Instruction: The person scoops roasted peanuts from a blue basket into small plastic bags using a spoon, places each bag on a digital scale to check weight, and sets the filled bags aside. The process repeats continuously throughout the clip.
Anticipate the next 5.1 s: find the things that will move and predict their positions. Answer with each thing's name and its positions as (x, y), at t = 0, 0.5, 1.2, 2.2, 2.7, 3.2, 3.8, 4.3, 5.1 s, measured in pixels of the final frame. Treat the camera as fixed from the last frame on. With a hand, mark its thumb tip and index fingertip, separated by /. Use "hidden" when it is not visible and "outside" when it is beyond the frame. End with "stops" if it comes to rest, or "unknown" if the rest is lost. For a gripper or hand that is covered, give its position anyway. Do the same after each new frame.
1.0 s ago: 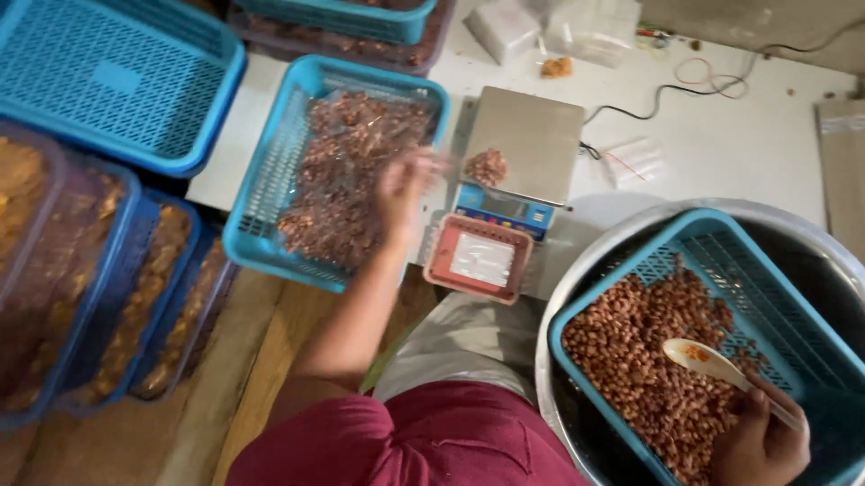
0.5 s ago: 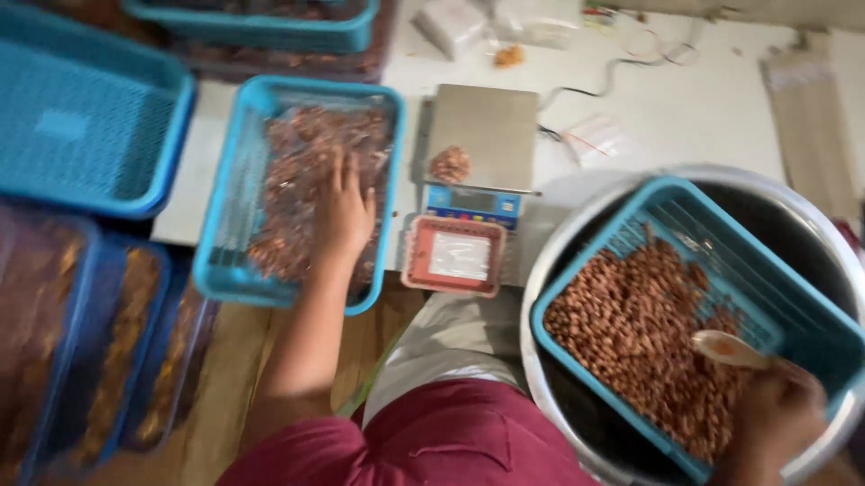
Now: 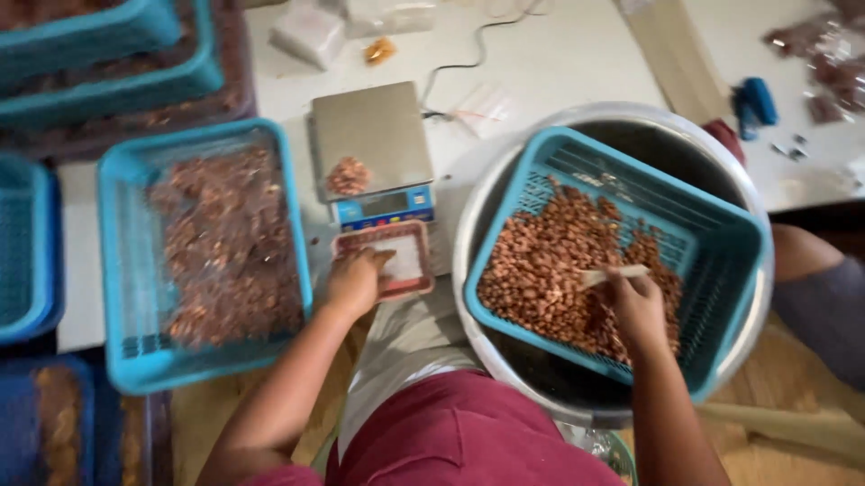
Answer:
white plastic spoon: (608, 275) (611, 247) (656, 230) (663, 263) (679, 284) (682, 294) (668, 285) (673, 291) (679, 298)
small clear bag of peanuts: (349, 175) (349, 175) (349, 175) (381, 204) (531, 279) (535, 285) (357, 143) (356, 157) (356, 157)
small clear bag of peanuts: (395, 258) (519, 270) (572, 261) (357, 132) (357, 132) (357, 132) (357, 132) (500, 239) (532, 284)
left hand: (391, 277)/(393, 255) (524, 279)/(523, 268) (582, 282)/(588, 249) (381, 196)/(378, 189) (537, 259)/(550, 253) (543, 256)/(548, 263) (385, 169)/(373, 132) (486, 213)/(503, 219) (519, 249)/(544, 262)
right hand: (607, 270)/(604, 277) (644, 240)/(632, 238) (696, 224)/(678, 221) (701, 264)/(688, 263) (718, 287)/(703, 284) (719, 298)/(705, 292) (704, 288)/(692, 284) (709, 294)/(696, 292) (713, 302)/(701, 298)

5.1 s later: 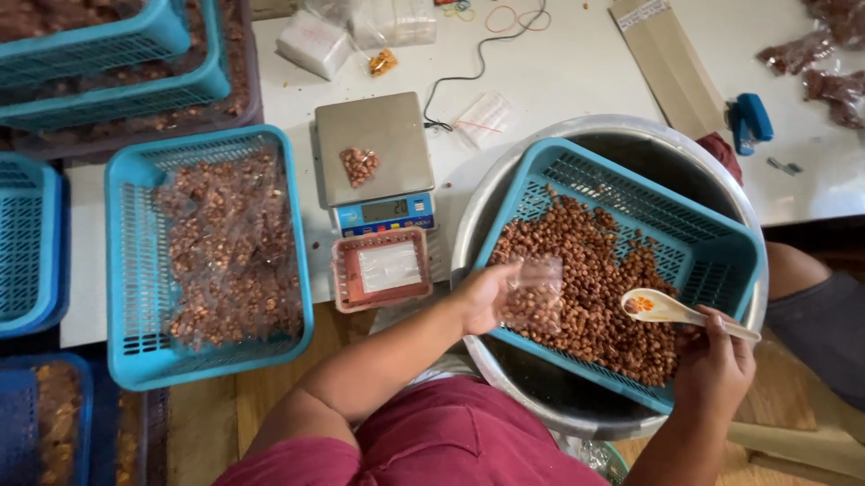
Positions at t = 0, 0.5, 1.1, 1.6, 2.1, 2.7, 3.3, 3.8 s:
white plastic spoon: (680, 312) (675, 315) (666, 309) (678, 318) (663, 313) (641, 291) stops
small clear bag of peanuts: (358, 166) (358, 166) (447, 230) (532, 297) (405, 195) (364, 159) stops
small clear bag of peanuts: (531, 294) (369, 132) (360, 131) (360, 131) (360, 131) (464, 198) (551, 304) (378, 165)
left hand: (519, 259)/(544, 272) (373, 126)/(382, 124) (449, 215)/(463, 225) (533, 299)/(536, 289) (409, 186)/(414, 175) (450, 176)/(461, 172) (547, 337)/(565, 280) (406, 186)/(414, 173)
right hand: (714, 316)/(701, 312) (710, 317)/(697, 312) (699, 311)/(688, 307) (714, 323)/(700, 319) (696, 318)/(686, 313) (674, 296)/(667, 289) (680, 300)/(668, 289) (683, 301)/(672, 297)

